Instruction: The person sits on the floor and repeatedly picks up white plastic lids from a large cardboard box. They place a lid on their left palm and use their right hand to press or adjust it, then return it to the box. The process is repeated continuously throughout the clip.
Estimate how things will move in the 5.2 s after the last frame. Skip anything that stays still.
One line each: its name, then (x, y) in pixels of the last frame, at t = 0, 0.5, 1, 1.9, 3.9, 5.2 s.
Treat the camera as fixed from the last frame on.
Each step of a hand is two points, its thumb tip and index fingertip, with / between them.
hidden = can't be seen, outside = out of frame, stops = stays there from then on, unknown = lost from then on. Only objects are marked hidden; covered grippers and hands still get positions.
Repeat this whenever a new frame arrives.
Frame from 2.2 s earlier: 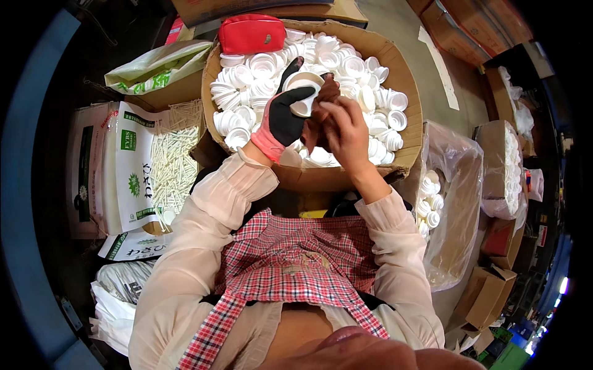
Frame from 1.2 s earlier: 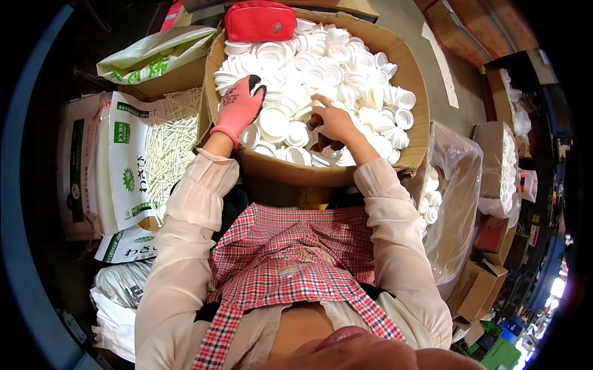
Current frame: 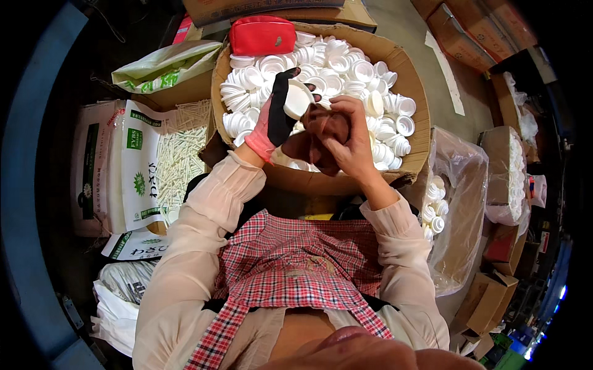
brown cloth: (317, 139) (308, 115) (332, 156) (313, 130) (311, 128) (310, 147)
white plastic lid: (297, 99) (283, 96) (270, 94) (180, 127) stops
white plastic lid: hidden hidden (281, 130) (293, 110) (299, 110) hidden
left hand: (301, 94)/(302, 75) (320, 134)/(322, 103) (251, 75)/(260, 76) (298, 101)/(307, 92) (283, 84)/(314, 95) (317, 127)/(313, 94)
right hand: (325, 132)/(332, 108) (316, 139)/(307, 121) (326, 148)/(317, 138) (317, 141)/(310, 124) (310, 141)/(309, 126) (312, 137)/(308, 118)

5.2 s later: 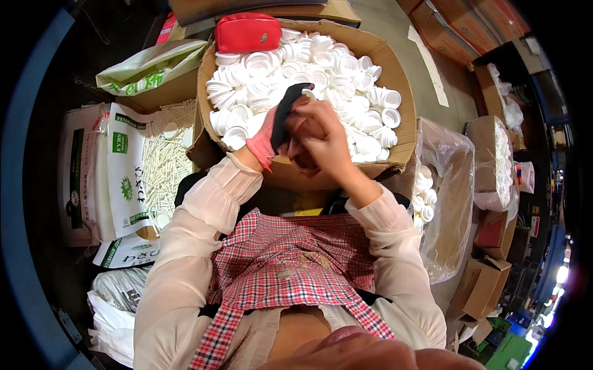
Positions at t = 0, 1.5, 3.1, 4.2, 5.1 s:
brown cloth: (302, 141) (310, 150) (306, 114) (313, 115) (296, 104)
white plastic lid: (170, 129) (170, 129) (294, 105) hidden hidden
left hand: (307, 121)/(303, 89) (207, 148)/(200, 129) (310, 122)/(312, 102) (239, 67)/(254, 63) (310, 115)/(310, 105)
right hand: (303, 131)/(300, 112) (318, 162)/(314, 148) (306, 142)/(303, 122) (320, 111)/(310, 75) (297, 132)/(293, 111)

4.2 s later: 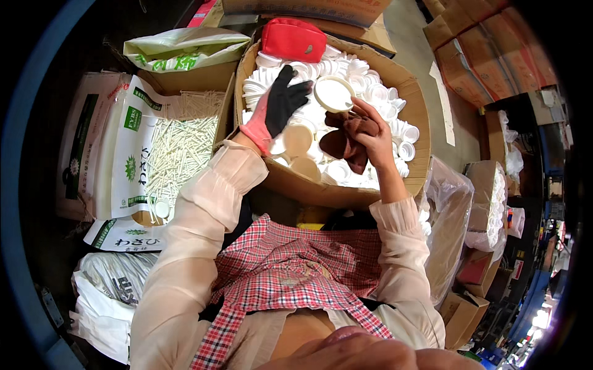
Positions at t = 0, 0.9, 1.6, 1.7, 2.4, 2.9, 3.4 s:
brown cloth: (348, 139) (341, 127) (335, 167) stops
white plastic lid: (334, 93) hidden (318, 94) (318, 96) (345, 117) (348, 123) (350, 132)
white ribbed plastic cap: hidden hidden hidden hidden (384, 131) (382, 137) (360, 138)
left hand: (286, 74)/(299, 73) (343, 137)/(345, 128) (286, 66)/(337, 78) (285, 66)/(338, 78) (319, 87)/(361, 96) (361, 141)/(362, 110) (360, 160)/(366, 114)
right hand: (355, 136)/(353, 100) (332, 152)/(336, 132) (369, 137)/(369, 121) (370, 143)/(368, 127) (403, 144)/(392, 115) (367, 155)/(387, 122) (359, 158)/(372, 126)

